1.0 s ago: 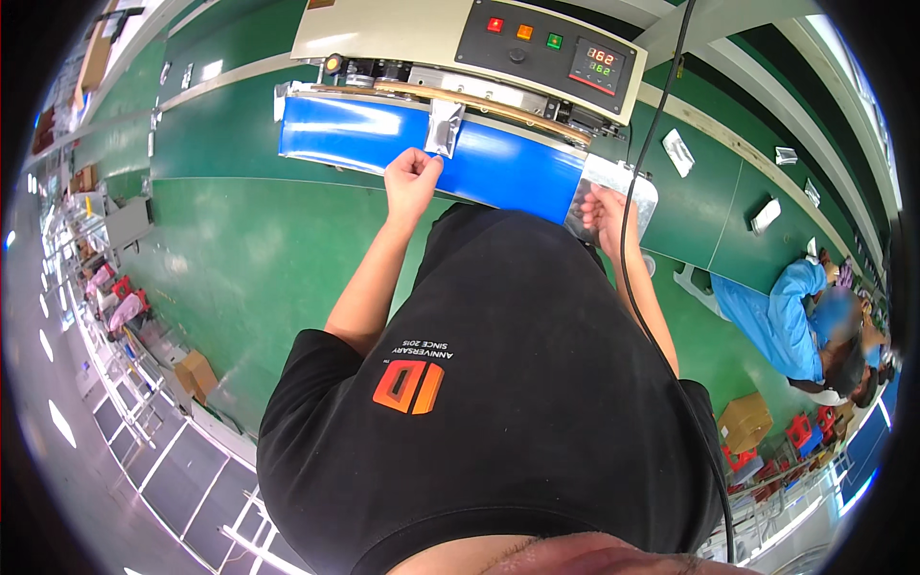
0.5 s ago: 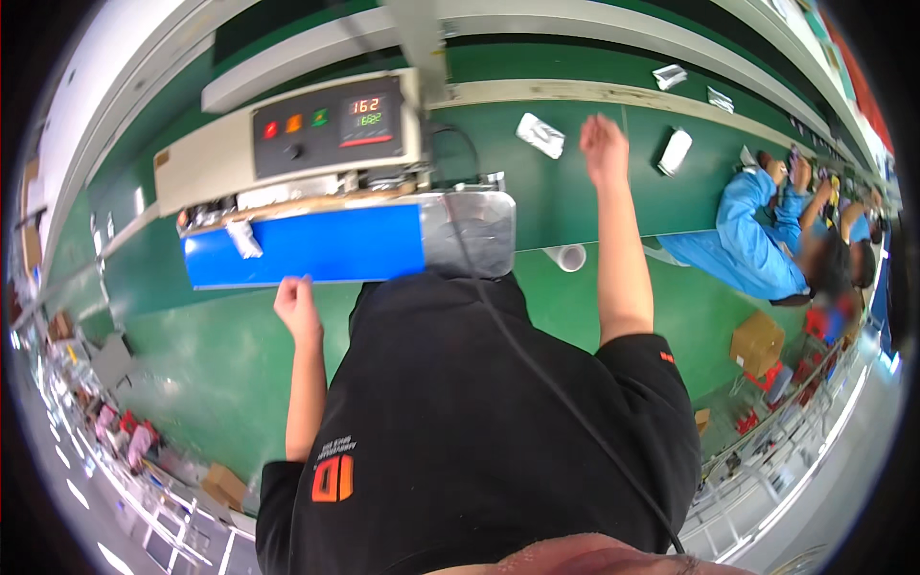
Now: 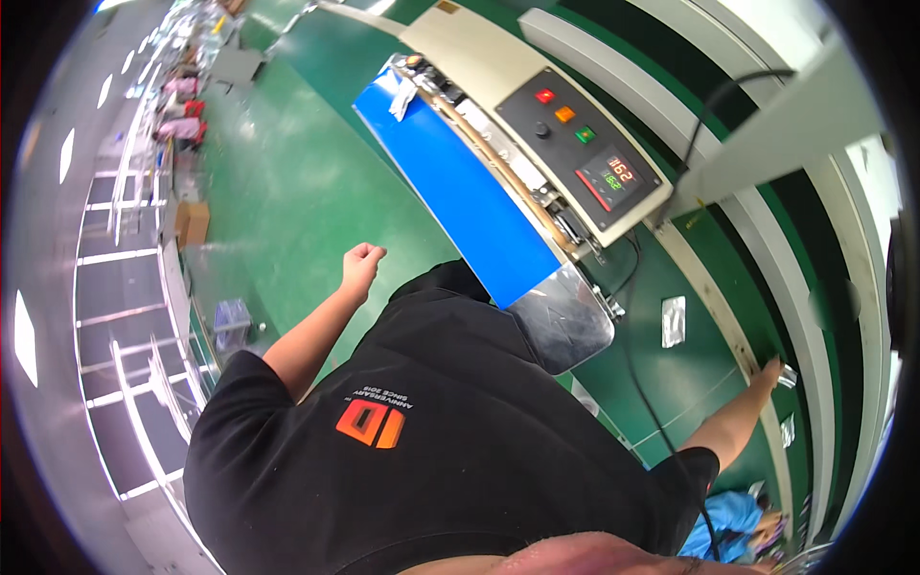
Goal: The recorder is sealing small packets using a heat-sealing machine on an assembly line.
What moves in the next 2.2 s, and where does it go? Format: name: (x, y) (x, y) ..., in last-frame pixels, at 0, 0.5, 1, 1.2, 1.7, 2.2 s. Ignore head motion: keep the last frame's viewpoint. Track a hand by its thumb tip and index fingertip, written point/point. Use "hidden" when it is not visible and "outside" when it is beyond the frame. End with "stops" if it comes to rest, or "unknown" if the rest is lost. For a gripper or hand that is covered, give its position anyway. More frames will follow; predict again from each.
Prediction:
silver foil packet: (786, 375) (739, 341) (541, 294) (540, 289) (539, 273) (522, 255)
left hand: (381, 249)/(376, 259) (478, 238)/(479, 241) (550, 287)/(552, 291) (553, 273)/(557, 281) (552, 254)/(556, 260) (540, 235)/(542, 241)
right hand: (770, 359)/(778, 359) (726, 354)/(739, 350) (558, 310)/(564, 305) (569, 302)/(567, 300) (567, 281)/(565, 281) (557, 259)/(553, 259)

